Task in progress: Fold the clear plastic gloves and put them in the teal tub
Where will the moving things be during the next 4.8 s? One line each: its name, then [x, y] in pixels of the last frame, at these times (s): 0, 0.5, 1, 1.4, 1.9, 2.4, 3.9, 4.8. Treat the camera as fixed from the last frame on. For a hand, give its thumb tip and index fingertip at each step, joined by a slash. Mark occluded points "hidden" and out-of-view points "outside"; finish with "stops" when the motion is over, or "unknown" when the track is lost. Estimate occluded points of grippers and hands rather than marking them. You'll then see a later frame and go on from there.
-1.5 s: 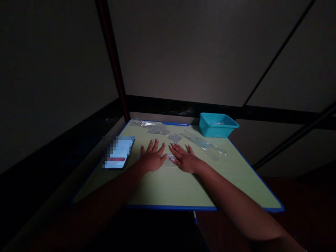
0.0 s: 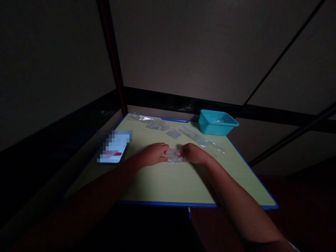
clear plastic glove: [173, 155] [176, 154] [179, 151] [177, 155] [167, 159] [163, 163] [163, 161] [169, 161]
left hand: [167, 160]/[166, 156] [169, 158]/[171, 157] [174, 163]/[178, 161] [175, 163]/[180, 161] [172, 139]/[171, 146] [171, 138]/[167, 147] [166, 133]/[166, 149] [166, 133]/[167, 151]
right hand: [179, 154]/[184, 158] [183, 152]/[191, 156] [186, 143]/[188, 147] [177, 143]/[180, 147] [175, 143]/[178, 148] [180, 139]/[169, 155] [168, 154]/[171, 156] [183, 162]/[176, 157]

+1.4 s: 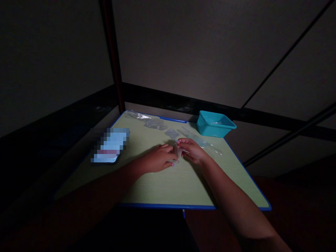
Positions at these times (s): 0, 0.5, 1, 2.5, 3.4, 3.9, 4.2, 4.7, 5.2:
clear plastic glove: [176, 155] [165, 160] [161, 163] [161, 162] [168, 161] [168, 162] [168, 163] [170, 166] [170, 166]
left hand: [173, 164]/[178, 161] [171, 139]/[170, 146] [169, 138]/[166, 148] [165, 133]/[164, 149] [165, 133]/[165, 151] [166, 133]/[166, 151] [168, 134]/[168, 150] [169, 138]/[170, 155] [169, 138]/[169, 156]
right hand: [176, 143]/[179, 147] [174, 144]/[177, 149] [180, 140]/[168, 156] [166, 155]/[169, 156] [182, 163]/[174, 158] [182, 165]/[180, 163] [180, 164]/[176, 162] [178, 167]/[173, 165] [178, 166]/[173, 163]

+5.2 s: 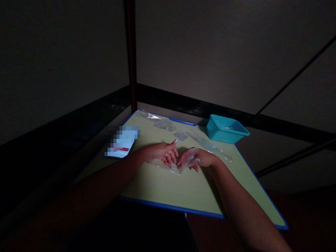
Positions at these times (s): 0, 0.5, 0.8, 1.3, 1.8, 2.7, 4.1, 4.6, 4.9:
clear plastic glove: [177, 167] [171, 163] [173, 164] [172, 165] [169, 160] stops
left hand: [178, 139]/[177, 157] [177, 136]/[177, 152] [183, 152]/[177, 152] [180, 154]/[179, 154] [176, 144]/[171, 145] [170, 152]/[168, 153] [172, 150]/[166, 153] [168, 164]/[171, 151] [168, 165]/[170, 151]
right hand: [185, 168]/[180, 165] [177, 166]/[175, 165] [177, 166]/[175, 163] [175, 166]/[174, 163] [180, 156]/[180, 159] [178, 157]/[180, 160] [177, 152]/[179, 158] [176, 151]/[177, 153] [174, 154]/[176, 152]

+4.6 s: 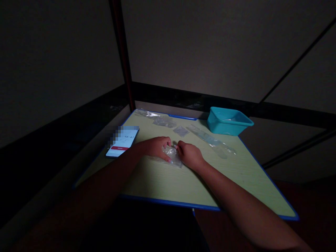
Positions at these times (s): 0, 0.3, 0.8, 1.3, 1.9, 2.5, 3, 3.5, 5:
left hand: [169, 160]/[171, 148] [169, 161]/[171, 147] [186, 161]/[180, 136] [179, 161]/[176, 143] [181, 163]/[175, 144] [177, 158]/[176, 138] [179, 162]/[176, 141] [164, 137]/[168, 137] [155, 161]/[151, 153]
right hand: [177, 147]/[178, 149] [175, 150]/[177, 148] [175, 152]/[174, 144] [186, 140]/[182, 141] [178, 144]/[181, 151] [176, 146]/[178, 159] [180, 143]/[179, 159] [180, 147]/[180, 147] [175, 149]/[173, 149]

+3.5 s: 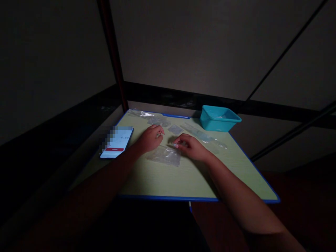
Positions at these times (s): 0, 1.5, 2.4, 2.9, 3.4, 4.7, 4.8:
clear plastic glove: [164, 155] [163, 155] [167, 157] [168, 157] [168, 157] [180, 155] [180, 155]
left hand: [159, 136]/[163, 136] [151, 160]/[147, 153] [169, 150]/[163, 156] [169, 148]/[164, 156] [166, 156]/[164, 152] [177, 167]/[178, 162] [177, 167]/[178, 162]
right hand: [175, 146]/[175, 146] [171, 147]/[169, 148] [178, 139]/[179, 142] [173, 147]/[175, 147] [172, 152]/[175, 158] [178, 138]/[186, 148] [179, 138]/[186, 148]

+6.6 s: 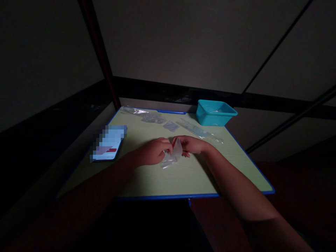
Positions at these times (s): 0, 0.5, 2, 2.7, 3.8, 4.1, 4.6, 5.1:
left hand: [162, 153]/[173, 155] [162, 150]/[167, 152] [170, 153]/[164, 147] [174, 166]/[171, 143] [175, 158]/[168, 161] [175, 166]/[170, 166] [164, 128]/[160, 144] [156, 122]/[162, 138]
right hand: [180, 152]/[175, 149] [174, 157]/[173, 150] [173, 151]/[168, 143] [175, 151]/[170, 146] [171, 147]/[172, 152] [171, 138]/[170, 144] [162, 148]/[155, 140] [156, 162]/[149, 149]

